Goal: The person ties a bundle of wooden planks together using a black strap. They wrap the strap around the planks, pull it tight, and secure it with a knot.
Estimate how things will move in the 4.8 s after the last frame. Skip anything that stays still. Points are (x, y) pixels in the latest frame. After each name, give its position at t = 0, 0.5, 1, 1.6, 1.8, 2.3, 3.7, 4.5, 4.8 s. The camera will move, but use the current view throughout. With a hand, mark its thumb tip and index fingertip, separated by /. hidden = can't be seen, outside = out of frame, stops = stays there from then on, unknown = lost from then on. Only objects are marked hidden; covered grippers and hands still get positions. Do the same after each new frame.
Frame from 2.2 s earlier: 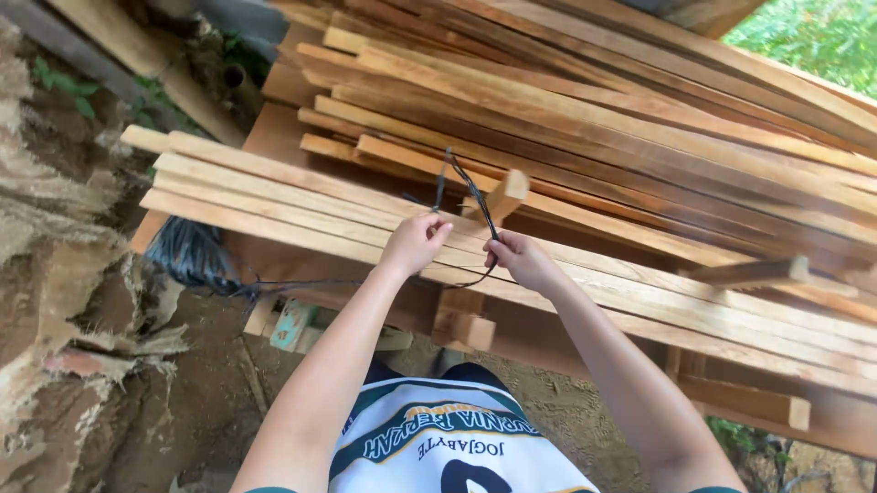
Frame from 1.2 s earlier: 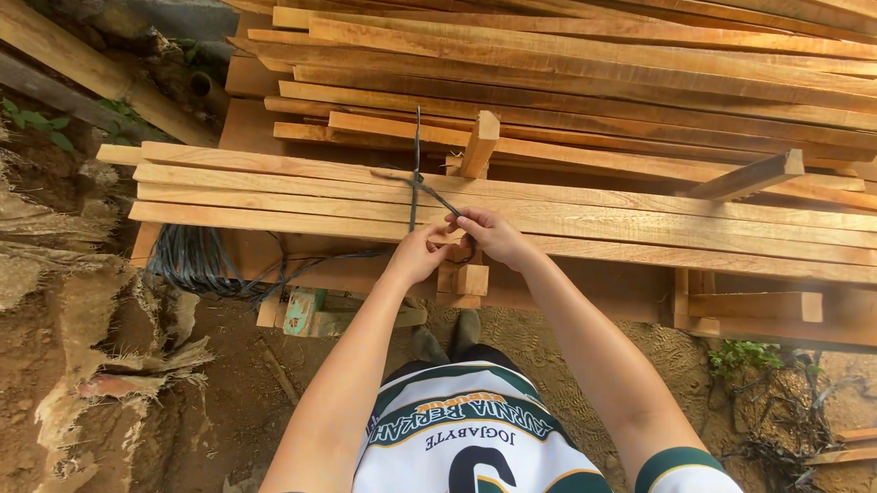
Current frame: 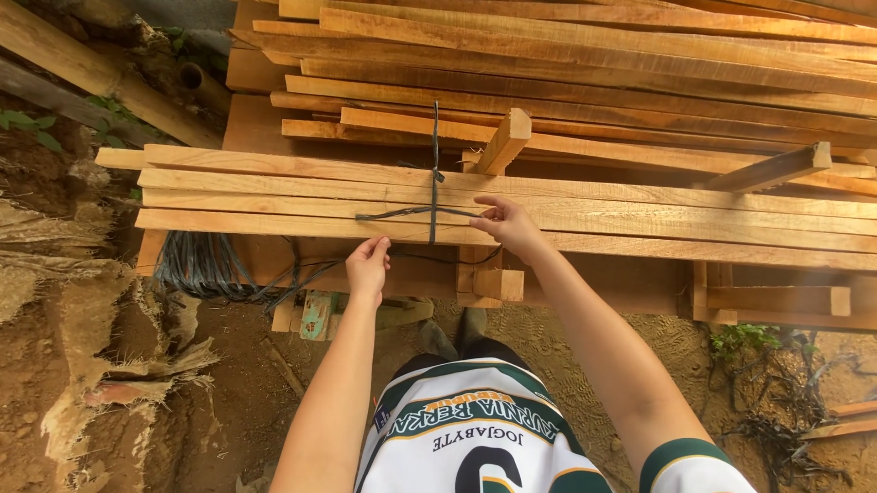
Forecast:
black strap: (491, 249) (503, 238) (545, 235) (625, 212) (640, 205) (644, 200) (656, 211) (731, 205) (692, 198)
left hand: (386, 242)/(386, 239) (395, 237)/(388, 237) (483, 223)/(481, 221) (610, 216)/(577, 192) (653, 226)/(640, 224) (653, 209)/(649, 229) (658, 216)/(653, 214) (613, 203)/(597, 184) (626, 211)/(622, 208)
right hand: (472, 224)/(478, 200) (508, 196)/(496, 199) (601, 186)/(581, 192) (699, 169)/(676, 167) (735, 162)/(719, 156) (650, 202)/(639, 193) (696, 192)/(672, 187) (760, 176)/(749, 175) (699, 191)/(693, 186)

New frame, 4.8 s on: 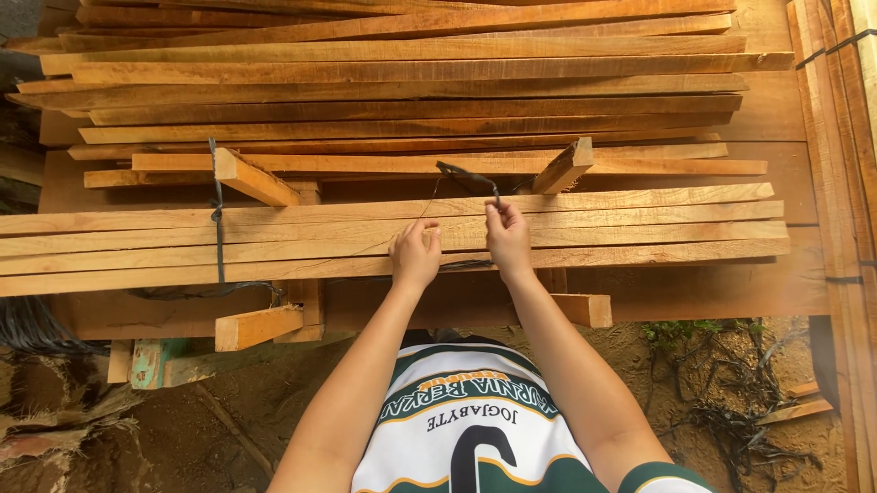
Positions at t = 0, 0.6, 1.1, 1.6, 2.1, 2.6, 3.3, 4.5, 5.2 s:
black strap: (497, 212) (500, 208) (503, 243) (503, 243) (503, 243) (481, 250) (438, 263) stops
black strap: (192, 292) (192, 292) (192, 292) (192, 292) (199, 298) (194, 302) (209, 277) (152, 261) (123, 265)
left hand: (438, 232)/(439, 228) (453, 267)/(439, 238) (398, 229)/(396, 220) (292, 236)/(295, 236) (276, 288)/(282, 301) (212, 269)/(233, 281) (170, 249)/(172, 278) (125, 272)/(136, 265) (103, 284)/(121, 282)
right hand: (488, 208)/(482, 203) (477, 218)/(505, 190) (402, 234)/(402, 220) (284, 293)/(289, 292) (262, 288)/(258, 315) (296, 275)/(296, 273) (193, 274)/(190, 250) (76, 239)/(81, 227) (118, 294)/(112, 288)

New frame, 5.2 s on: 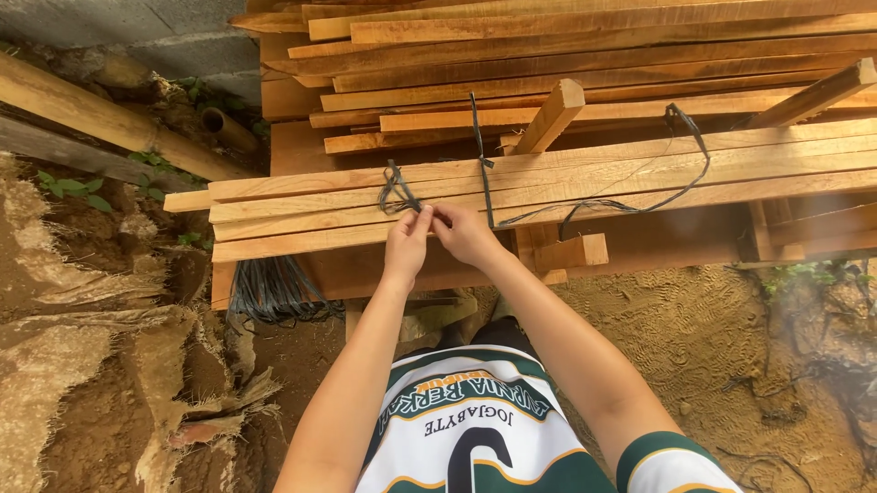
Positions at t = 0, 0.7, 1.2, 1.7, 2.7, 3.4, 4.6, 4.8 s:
black strap: (665, 204) (665, 204) (665, 204) (665, 204) hidden hidden (636, 220) (637, 209)
black strap: (407, 203) (358, 228) (390, 239) (273, 217) (235, 245) hidden hidden hidden
left hand: (431, 209)/(437, 210) (325, 207)/(349, 199) (405, 274)/(423, 289) (269, 220)/(286, 212) (240, 193)/(254, 197) (259, 229)/(263, 227) (499, 194)/(495, 184) (559, 184)/(560, 182)
right hand: (432, 222)/(422, 218) (453, 276)/(437, 258) (395, 242)/(382, 246) (279, 250)/(273, 250) (258, 309)/(250, 312) (277, 327)/(289, 318) (597, 220)/(589, 201) (644, 194)/(644, 173)

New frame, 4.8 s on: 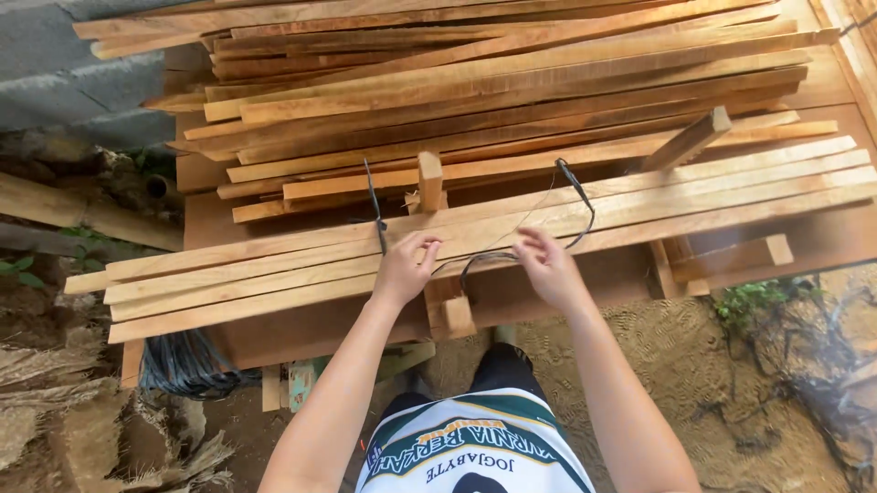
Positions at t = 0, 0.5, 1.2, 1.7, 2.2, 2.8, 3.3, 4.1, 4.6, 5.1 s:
black strap: (555, 246) (554, 245) (545, 215) (567, 230) (575, 235) (626, 204) (590, 233) hidden hidden hidden
left hand: (440, 246)/(442, 243) (525, 179)/(511, 187) (564, 208)/(552, 201) (579, 244)/(577, 265) (584, 287)/(578, 309) (610, 263)/(613, 263) (553, 248)/(556, 244) (543, 201)/(525, 224) (553, 229)/(540, 238) (579, 211)/(549, 228)
right hand: (516, 251)/(518, 228) (554, 193)/(548, 186) (567, 172)/(556, 179) (617, 138)/(602, 148) (654, 110)/(633, 116) (789, 39)/(760, 48) (591, 173)/(578, 178) (561, 293)/(549, 304) (570, 276)/(561, 284) (551, 292)/(548, 303)

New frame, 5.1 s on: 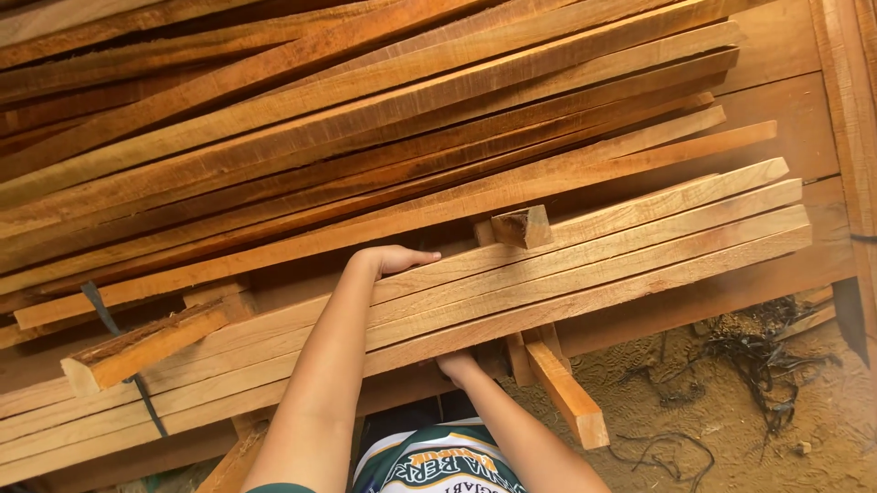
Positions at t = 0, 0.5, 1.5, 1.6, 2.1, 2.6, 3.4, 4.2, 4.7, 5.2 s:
black strap: hidden (415, 234) (417, 290) (417, 278) (432, 264) (422, 280) (403, 258) (384, 256) (391, 252) (403, 244)
left hand: (436, 257)/(419, 264) (421, 202)/(425, 229) (389, 209)/(409, 224) (388, 199)/(408, 214) (382, 198)/(405, 211) (397, 213)/(416, 226) (414, 239)/(427, 254) (390, 298)/(386, 272) (412, 305)/(392, 273) (416, 360)/(400, 278)
right hand: (420, 342)/(423, 348) (436, 370)/(442, 369) (445, 280)/(443, 260) (436, 300)/(439, 275) (425, 231)/(413, 240) (437, 219)/(436, 210) (408, 275)/(407, 276) (398, 256)/(392, 251) (403, 256)/(401, 251) (407, 251)/(411, 250)

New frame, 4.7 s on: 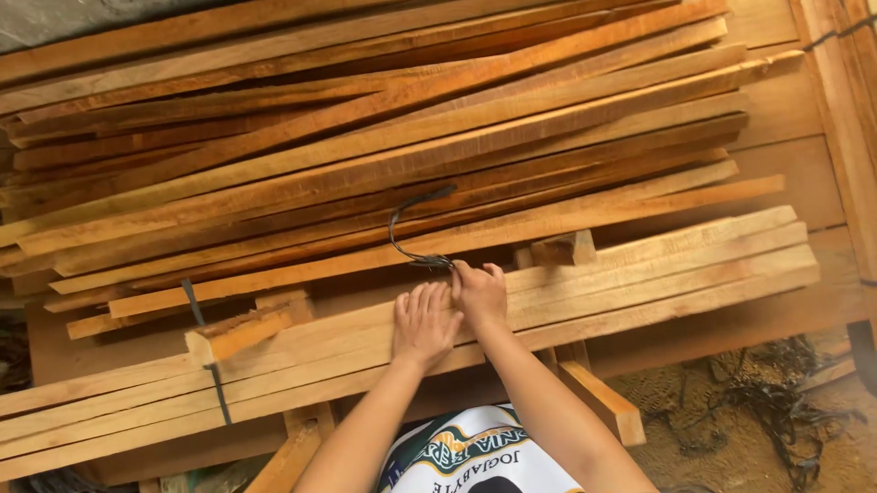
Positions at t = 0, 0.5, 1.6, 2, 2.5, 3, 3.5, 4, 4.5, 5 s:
black strap: (445, 266) (454, 259) (458, 257) (485, 267) (470, 257) (455, 271) (481, 250) (465, 260) (456, 267) (456, 263)
left hand: (462, 316)/(445, 286) (461, 368)/(451, 290) (460, 305)/(445, 268) (470, 269)/(471, 274) (460, 264)/(473, 267) (449, 244)/(459, 248) (449, 251)/(458, 254) (458, 266)/(466, 269) (454, 254)/(461, 256) (471, 270)/(471, 272)
right hand: (456, 270)/(454, 266) (459, 266)/(460, 265) (464, 261)/(460, 266) (475, 242)/(472, 259) (449, 181)/(444, 193) (467, 292)/(458, 292) (492, 254)/(480, 251) (448, 182)/(440, 183) (474, 281)/(476, 267) (463, 285)/(455, 287)

